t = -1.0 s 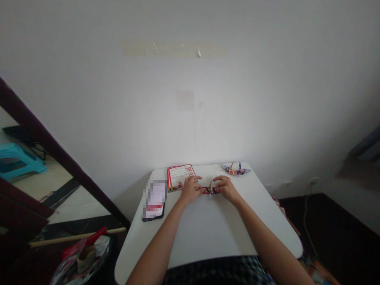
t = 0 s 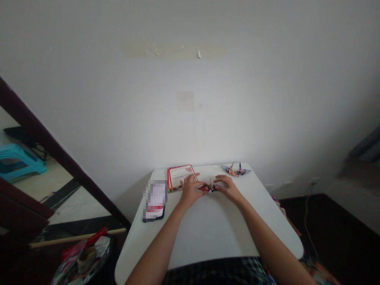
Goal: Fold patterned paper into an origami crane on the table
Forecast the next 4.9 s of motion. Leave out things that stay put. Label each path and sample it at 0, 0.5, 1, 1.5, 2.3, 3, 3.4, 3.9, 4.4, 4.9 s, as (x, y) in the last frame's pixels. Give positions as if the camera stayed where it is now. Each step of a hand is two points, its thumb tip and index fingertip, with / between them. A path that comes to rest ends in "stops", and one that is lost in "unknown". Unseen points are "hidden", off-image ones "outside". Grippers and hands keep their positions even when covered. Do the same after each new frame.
patterned origami crane: (210, 188) (210, 187) (220, 177) (226, 173) (230, 170) stops
red-bordered patterned paper sheet: (181, 177) (181, 177) (181, 177) (181, 177) (181, 177) (181, 176) (181, 176) (181, 176) (182, 177) (195, 179)
left hand: (207, 193)/(206, 185) (205, 192)/(204, 184) (202, 191)/(201, 182) (202, 191)/(201, 183) (199, 187)/(198, 177) (195, 185)/(193, 179) (193, 185)/(192, 183) (195, 186)/(192, 183) (195, 184)/(194, 184) (199, 184)/(201, 180)
right hand: (215, 187)/(214, 183) (215, 191)/(214, 184) (221, 182)/(221, 177) (226, 176)/(228, 174) (228, 174)/(231, 171) (227, 174)/(231, 172) (227, 175)/(232, 172) (227, 175)/(229, 170) (217, 183)/(215, 181) (214, 188)/(210, 183)

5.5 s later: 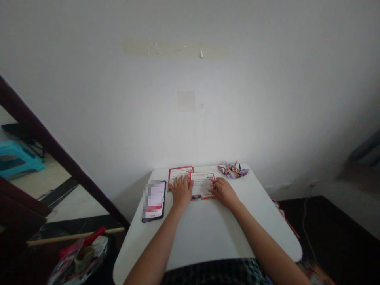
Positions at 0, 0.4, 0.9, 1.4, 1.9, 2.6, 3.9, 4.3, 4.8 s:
red-bordered patterned paper sheet: (202, 185) (208, 190) stops
left hand: (192, 182)/(188, 176) (194, 184)/(189, 177) (194, 185)/(189, 178) (204, 188)/(203, 181) (207, 192)/(208, 182) (204, 191)/(202, 180) (205, 191)/(203, 180) (205, 192)/(205, 186) (205, 205)/(204, 191)
right hand: (210, 191)/(212, 189) (216, 194)/(208, 186) (214, 197)/(210, 189) (213, 196)/(208, 188) (213, 193)/(208, 183) (214, 191)/(218, 180) (214, 192)/(216, 180) (215, 193)/(214, 186) (217, 207)/(214, 190)

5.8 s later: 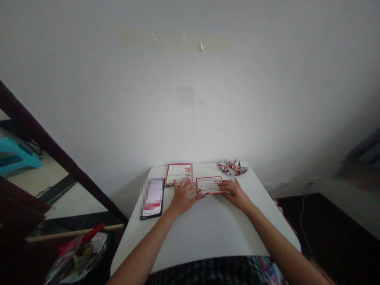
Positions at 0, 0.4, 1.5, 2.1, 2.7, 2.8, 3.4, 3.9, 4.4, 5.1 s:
left hand: (201, 196)/(201, 192) (199, 194)/(198, 194) (197, 193)/(201, 189) (198, 191)/(200, 188) (200, 193)/(202, 187) (200, 193)/(202, 187) stops
right hand: (221, 193)/(218, 191) (221, 189)/(220, 188) (218, 191)/(219, 184) (219, 191)/(217, 185) (218, 191)/(217, 185) (219, 191)/(217, 185) (218, 191)/(216, 183) stops

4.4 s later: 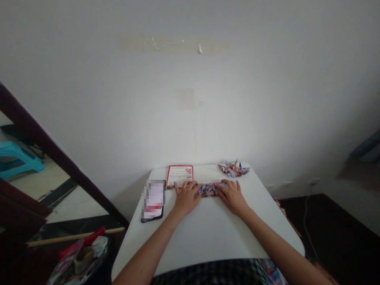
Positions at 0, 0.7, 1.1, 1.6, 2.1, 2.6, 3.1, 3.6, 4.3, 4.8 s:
left hand: (201, 193)/(203, 186) (200, 193)/(203, 186) (200, 193)/(203, 186) (201, 194)/(202, 186) (202, 196)/(207, 189) (208, 208)/(207, 198) (211, 201)/(209, 195) (210, 202)/(208, 187) stops
right hand: (219, 192)/(216, 186) (219, 192)/(215, 186) (219, 192)/(216, 186) (219, 193)/(216, 185) (219, 193)/(216, 185) (220, 188)/(210, 184) (214, 184)/(209, 180) (215, 184)/(212, 180) (216, 193)/(215, 191) (216, 184)/(215, 184)

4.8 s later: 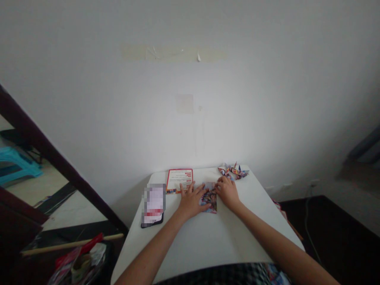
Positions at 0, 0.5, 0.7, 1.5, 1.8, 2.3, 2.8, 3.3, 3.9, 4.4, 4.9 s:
red-bordered patterned paper sheet: (208, 197) (209, 197) (209, 197) (209, 197) (208, 198) (205, 188) (205, 189) (205, 189) (206, 194) stops
right hand: (216, 188)/(216, 187) (217, 182)/(216, 183) (217, 182)/(216, 183) (216, 197)/(214, 196) (216, 201)/(214, 200) (213, 191)/(211, 189) (215, 198)/(212, 194) (215, 201)/(212, 195) (216, 203)/(213, 200) (213, 192)/(213, 191) (213, 182)/(213, 183)

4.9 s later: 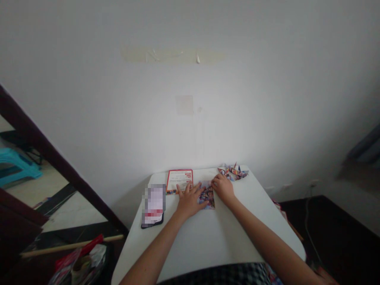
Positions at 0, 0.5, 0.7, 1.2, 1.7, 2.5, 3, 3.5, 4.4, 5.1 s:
right hand: (213, 183)/(213, 184) (213, 179)/(213, 180) (213, 178)/(213, 180) (214, 178)/(214, 180) (213, 181)/(212, 183) (214, 189)/(212, 189) (213, 188)/(211, 188) (214, 198)/(213, 199) (216, 210)/(215, 209) (215, 197)/(213, 198)

